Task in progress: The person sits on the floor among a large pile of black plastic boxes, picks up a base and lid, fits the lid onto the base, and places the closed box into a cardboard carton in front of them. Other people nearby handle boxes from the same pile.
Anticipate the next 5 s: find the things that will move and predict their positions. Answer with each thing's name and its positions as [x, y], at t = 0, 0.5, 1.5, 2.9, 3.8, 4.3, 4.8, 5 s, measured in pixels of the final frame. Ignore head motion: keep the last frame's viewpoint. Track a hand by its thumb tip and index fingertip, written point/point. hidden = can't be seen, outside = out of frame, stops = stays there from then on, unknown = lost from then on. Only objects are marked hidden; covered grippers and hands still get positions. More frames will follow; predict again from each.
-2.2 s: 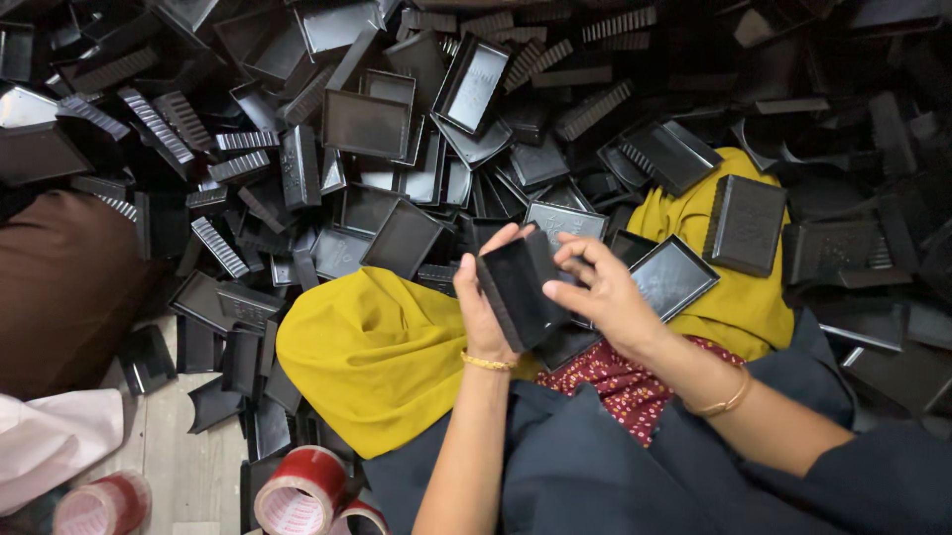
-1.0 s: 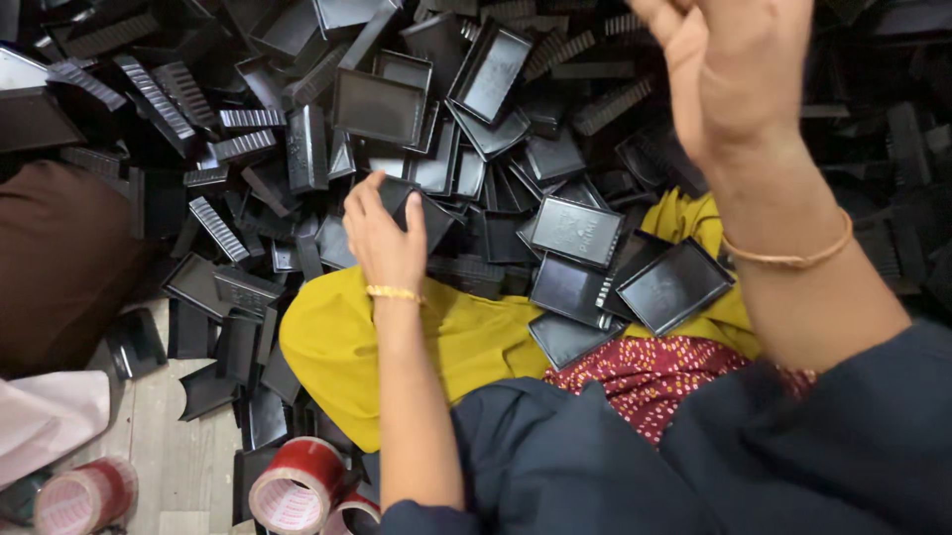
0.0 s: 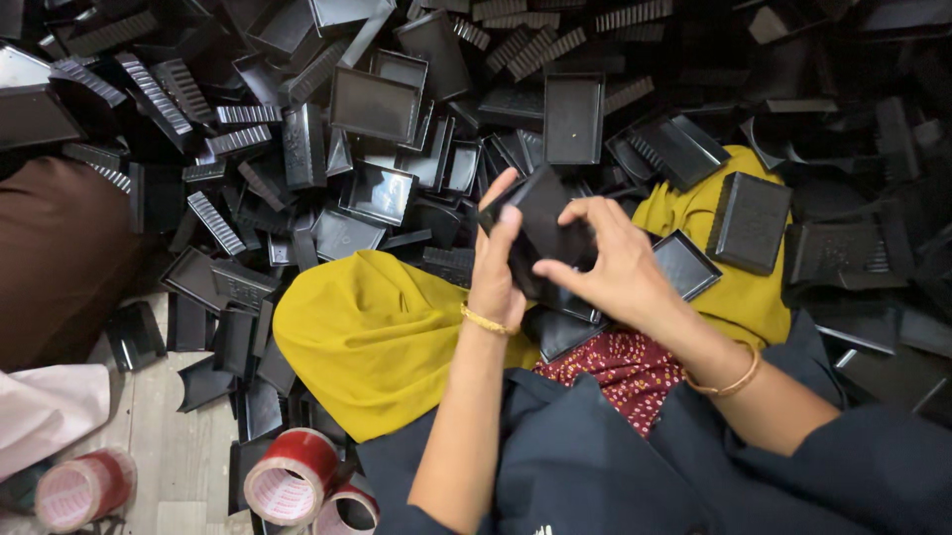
black plastic box half: [518, 238] [562, 316] stops
black plastic box lid: [553, 223] [594, 240] [657, 227] [584, 279] [613, 202] [574, 245] [573, 257] [575, 264]
black plastic box base: hidden hidden hidden [455, 231] [487, 234] [551, 254] [561, 264] [567, 268]
left hand: [505, 212]/[510, 171] [516, 189]/[503, 169] [536, 101]/[537, 85] [575, 229]/[539, 237] [476, 248]/[454, 188] [499, 211]/[537, 181] [518, 223]/[543, 193] [535, 221]/[557, 206]
right hand: [548, 269]/[569, 218] [600, 277]/[605, 220] [674, 264]/[669, 213] [621, 295]/[600, 262] [619, 225]/[628, 176] [583, 293]/[591, 216] [582, 301]/[581, 235] [596, 289]/[574, 248]

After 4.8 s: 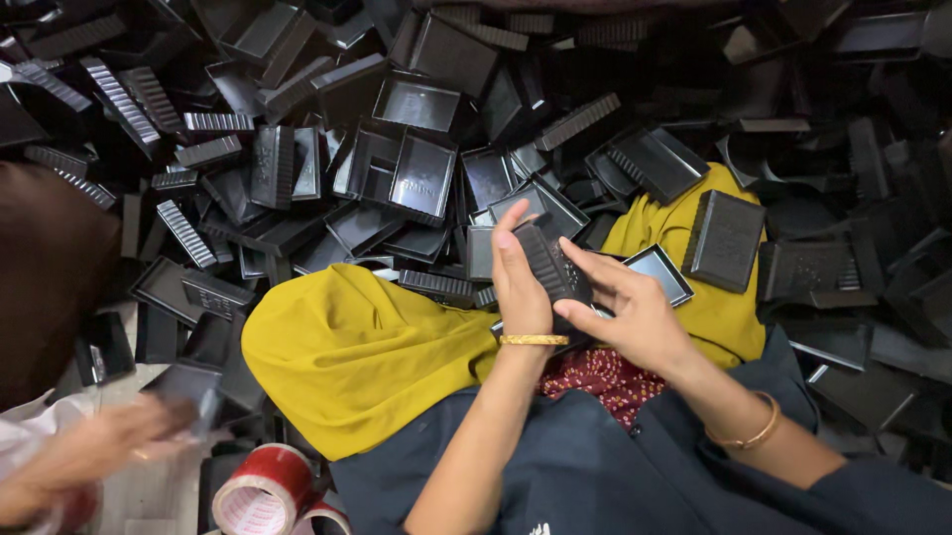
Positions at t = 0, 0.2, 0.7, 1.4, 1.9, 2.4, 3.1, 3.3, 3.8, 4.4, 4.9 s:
black plastic box lid: [553, 270] [555, 279] [550, 107] hidden hidden hidden hidden hidden hidden hidden hidden
black plastic box base: [541, 278] [546, 283] [542, 116] hidden hidden hidden hidden hidden hidden hidden hidden
black ribbed plastic box half: [437, 287] [437, 287] [446, 280] [411, 269] [477, 276] [508, 290] [517, 295] [522, 300] [511, 297] [449, 221] hidden
black plastic box lid: hidden hidden [515, 251] [535, 227] [509, 277] [527, 286] [533, 291] [534, 298] [524, 292] [540, 307] [547, 296]
left hand: [498, 237]/[524, 206] [513, 237]/[537, 220] [440, 258]/[435, 255] [353, 256]/[356, 218] [412, 249]/[452, 218] [444, 257]/[470, 222] [471, 259]/[492, 222] [478, 271]/[500, 230] [482, 276]/[464, 278] [405, 231]/[419, 191] [485, 275]/[490, 238]
right hand: [562, 315]/[561, 248] [575, 304]/[554, 261] [597, 150]/[605, 160] [538, 260]/[557, 207] [515, 316]/[512, 249] [526, 329]/[523, 263] [541, 330]/[538, 268] [547, 326]/[536, 269] [552, 317]/[566, 289] [562, 340]/[520, 297] [548, 324]/[542, 249]

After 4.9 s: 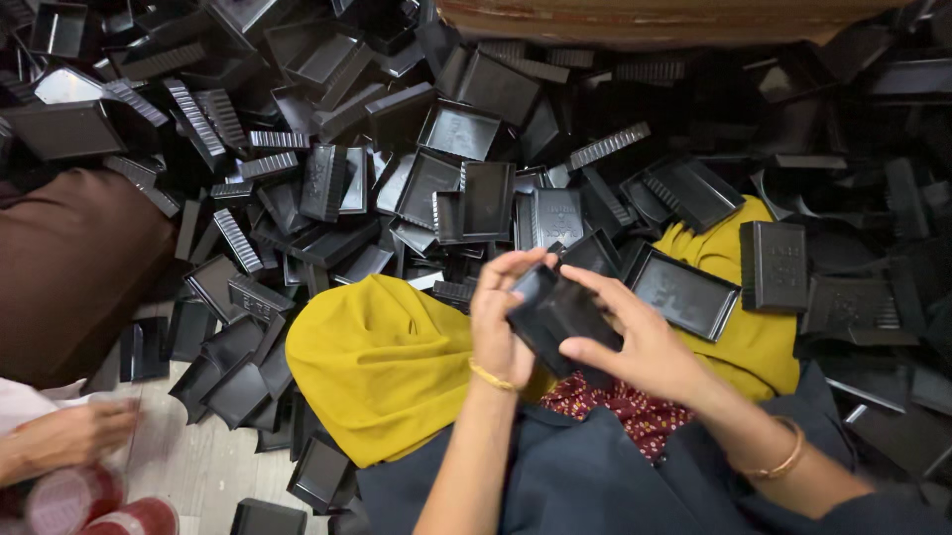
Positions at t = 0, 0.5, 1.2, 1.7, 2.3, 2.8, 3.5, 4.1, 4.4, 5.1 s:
black plastic box lid: [573, 315] [576, 286] [576, 286] [576, 286] [576, 286] [576, 286] [576, 286] hidden hidden [572, 287]
black plastic box base: [547, 320] [461, 315] [531, 315] [547, 314] [567, 327] [605, 121] hidden hidden hidden hidden
black plastic box lid: hidden [640, 293] [549, 301] [562, 312] [575, 321] [613, 111] hidden hidden hidden hidden
black plastic box base: hidden hidden hidden [457, 293] [457, 293] [467, 293] [525, 284] [542, 298] [566, 311] hidden
black plastic box lid: [681, 293] [681, 293] [681, 293] [681, 293] [681, 293] [681, 293] [703, 236] [560, 289] [572, 301] hidden
left hand: [511, 294]/[517, 259] [394, 280]/[413, 256] [471, 275]/[523, 254] [481, 268]/[534, 248] [529, 278]/[548, 274] [436, 267]/[432, 270] [516, 264]/[511, 220] [474, 260]/[515, 241] [527, 262]/[545, 264] [545, 273]/[543, 246]
right hand: [571, 346]/[568, 272] [640, 333]/[629, 294] [584, 336]/[582, 311] [552, 358]/[574, 282] [576, 331]/[555, 307] [623, 158]/[611, 164] [678, 256]/[711, 201] [555, 353]/[568, 283] [590, 324]/[565, 300] [641, 171]/[628, 146]

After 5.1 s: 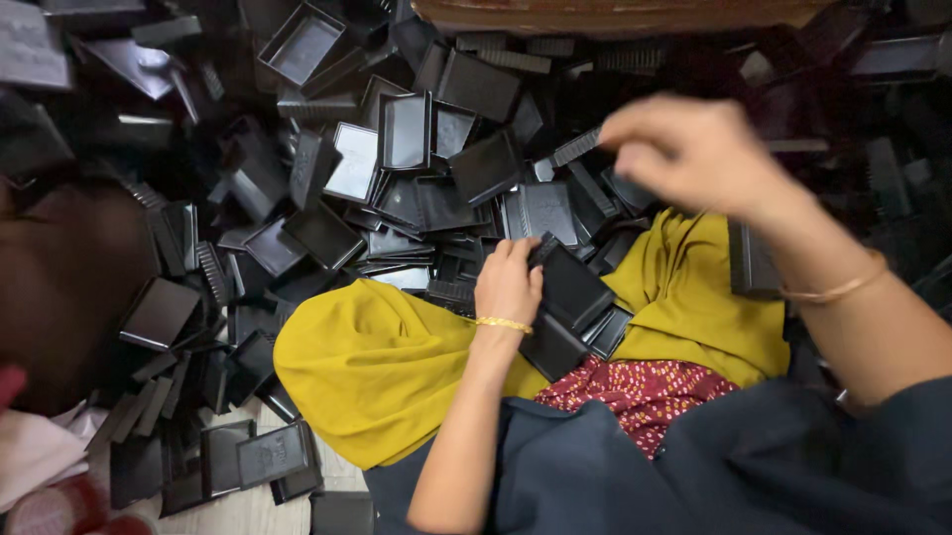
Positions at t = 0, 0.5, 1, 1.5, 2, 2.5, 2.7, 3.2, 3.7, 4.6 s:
black plastic box lid: [570, 282] [521, 278] [529, 293] [548, 318] hidden hidden hidden hidden hidden hidden
black plastic box lid: hidden [589, 206] [540, 286] [545, 308] hidden hidden hidden hidden hidden hidden
black plastic box lid: hidden hidden hidden [553, 267] [572, 263] [565, 268] [530, 271] [572, 296] [583, 309] hidden
black plastic box base: hidden hidden hidden hidden hidden [625, 219] [616, 233] [607, 282] [592, 307] hidden
left hand: [539, 267]/[536, 240] [489, 259]/[445, 229] [453, 251]/[496, 239] [462, 261]/[496, 276] [565, 271]/[555, 235] [543, 260]/[534, 223] [469, 239]/[496, 208] [508, 245]/[559, 217] [551, 248]/[571, 261] [578, 220]/[541, 163]
right hand: [632, 162]/[618, 137] [617, 239]/[642, 192] [556, 346]/[565, 288] [565, 360]/[571, 306] [755, 56]/[731, 47] [627, 265]/[613, 243] [648, 224]/[636, 199] [590, 309]/[619, 240] [590, 310]/[568, 285] [598, 282]/[587, 251]

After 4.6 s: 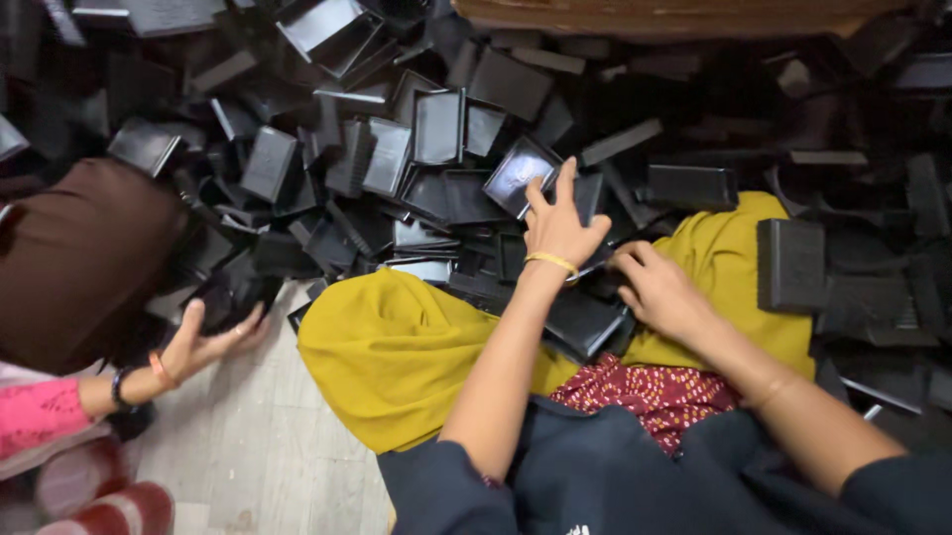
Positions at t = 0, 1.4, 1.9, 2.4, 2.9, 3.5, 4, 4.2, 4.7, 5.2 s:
black plastic box base: [522, 177] [570, 299] [574, 303] [582, 305] [578, 302] [568, 299] [577, 305] [572, 329] [668, 22] hidden
black plastic box lid: [598, 272] [592, 292] [597, 296] [591, 300] [588, 297] [613, 297] [587, 300] [581, 321] [676, 15] hidden
black plastic box base: hidden [476, 197] [476, 197] [476, 197] [476, 197] [476, 197] [476, 197] [476, 197] [476, 197] [476, 229]
black plastic box lid: hidden hidden hidden hidden hidden hidden hidden hidden [581, 315] [599, 306]
left hand: [600, 224]/[566, 166] [533, 237]/[577, 218] [533, 249]/[583, 230] [541, 253]/[583, 238] [533, 253]/[564, 230] [520, 250]/[558, 215] [530, 257]/[575, 235] [544, 264]/[536, 284] [429, 205]/[434, 210] [450, 248]/[431, 185]
right hand: [617, 287]/[609, 255] [588, 311]/[605, 248] [593, 311]/[609, 249] [597, 312]/[598, 264] [583, 320]/[600, 260] [608, 312]/[634, 247] [587, 329]/[596, 270] [585, 334]/[569, 313] [796, 43]/[769, 46] [601, 332]/[615, 286]

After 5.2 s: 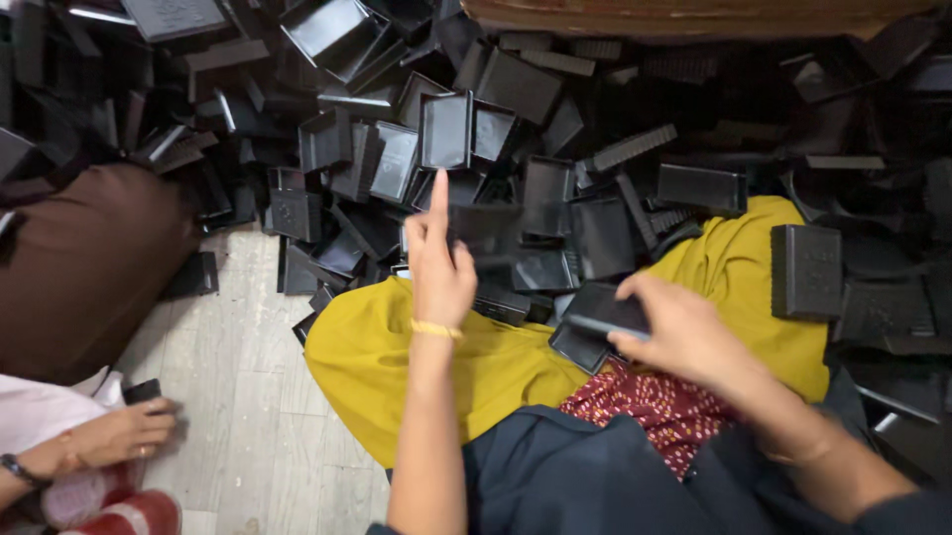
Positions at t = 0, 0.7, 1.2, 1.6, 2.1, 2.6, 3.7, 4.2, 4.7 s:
black plastic box base: [483, 235] [565, 273] [570, 308] hidden hidden hidden hidden hidden hidden
black plastic box lid: [607, 311] [592, 268] [578, 298] hidden hidden hidden hidden hidden hidden
black plastic box base: [543, 269] hidden hidden [543, 267] [566, 264] [577, 290] [636, 100] hidden hidden
black plastic box lid: [602, 238] [602, 238] [602, 238] [602, 238] [607, 247] [592, 283] [645, 91] hidden hidden
black plastic box base: [546, 196] [546, 196] [546, 196] [546, 196] [546, 196] [546, 196] [546, 196] [478, 242] [508, 262]
black plastic box lid: hidden hidden hidden hidden hidden hidden [557, 286] [557, 287] [589, 235]
left hand: [456, 252]/[437, 188] [499, 234]/[551, 219] [517, 240]/[529, 257] [569, 297]/[560, 293] [535, 242]/[538, 213] [522, 242]/[565, 221] [509, 193]/[509, 198] [461, 244]/[453, 186] [453, 223]/[495, 206]
right hand: [609, 337]/[623, 290] [579, 330]/[591, 264] [579, 329]/[588, 298] [611, 199]/[642, 136] [632, 261]/[631, 234] [591, 314]/[606, 254] [726, 73]/[711, 62] [573, 294]/[568, 289] [625, 260]/[626, 186]

